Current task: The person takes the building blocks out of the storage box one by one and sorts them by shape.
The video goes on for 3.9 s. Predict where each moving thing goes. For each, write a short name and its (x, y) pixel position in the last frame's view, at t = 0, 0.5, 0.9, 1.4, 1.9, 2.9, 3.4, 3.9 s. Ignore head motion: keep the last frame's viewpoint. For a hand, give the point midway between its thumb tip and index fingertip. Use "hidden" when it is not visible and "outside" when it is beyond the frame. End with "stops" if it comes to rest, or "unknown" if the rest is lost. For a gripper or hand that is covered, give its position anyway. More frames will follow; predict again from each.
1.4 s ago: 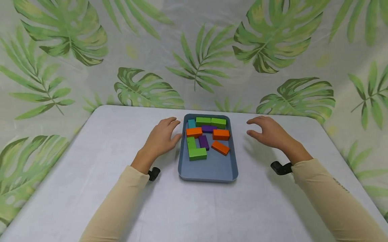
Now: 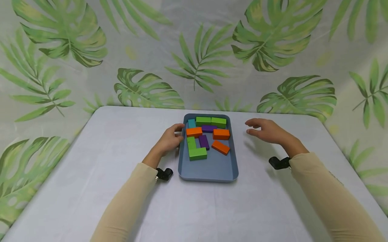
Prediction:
orange rectangular block: (195, 132) (195, 132) (195, 132) (195, 132) (194, 133) (196, 131) (214, 122) (241, 111)
right hand: (247, 128) (232, 125) (220, 127) (203, 128) (198, 129) (199, 130) (217, 121) (244, 112)

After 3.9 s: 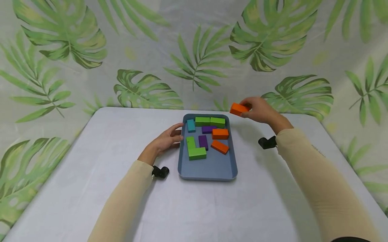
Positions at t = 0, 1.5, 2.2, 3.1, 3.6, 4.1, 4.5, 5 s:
orange rectangular block: (239, 110) (239, 122) stops
right hand: (242, 112) (243, 123) (241, 123) (240, 125) (240, 124) (235, 114) (209, 129) (200, 149)

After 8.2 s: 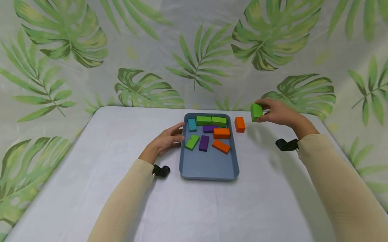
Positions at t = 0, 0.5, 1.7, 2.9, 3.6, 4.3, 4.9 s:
green rectangular block: (256, 112) (266, 119) (251, 123) (248, 123) stops
right hand: (256, 112) (266, 118) (252, 122) (248, 123) (248, 123) (240, 112) (221, 128)

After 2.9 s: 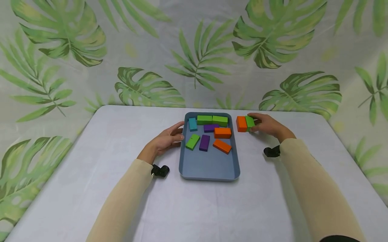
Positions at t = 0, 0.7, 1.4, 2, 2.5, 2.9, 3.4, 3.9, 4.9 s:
orange rectangular block: (222, 132) (222, 132) (222, 132) (222, 132) (220, 134) (219, 135) (218, 139) (216, 138) (230, 125)
right hand: (250, 122) (250, 123) (241, 112) (222, 127) (221, 134) (220, 135) (218, 138) (217, 138) (231, 124)

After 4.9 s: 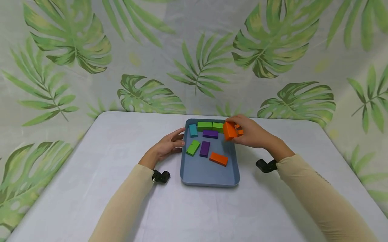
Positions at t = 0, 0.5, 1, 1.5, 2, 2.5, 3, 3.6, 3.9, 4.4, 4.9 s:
orange rectangular block: (230, 131) (256, 122) (276, 125) (280, 127) (278, 129) (274, 130) (265, 129) (259, 130) stops
right hand: (231, 130) (256, 123) (276, 125) (281, 128) (279, 129) (275, 129) (266, 128) (260, 129) (258, 129) stops

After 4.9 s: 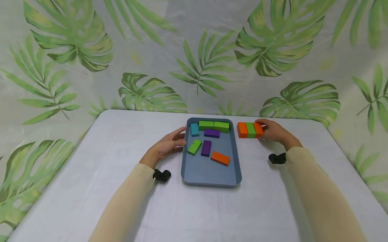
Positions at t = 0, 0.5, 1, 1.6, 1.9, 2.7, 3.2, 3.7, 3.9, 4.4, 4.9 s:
right hand: (259, 129) (259, 129) (257, 118) (226, 129) (220, 135) (222, 131) (224, 128) (220, 130) (222, 131) (222, 129) (227, 130)

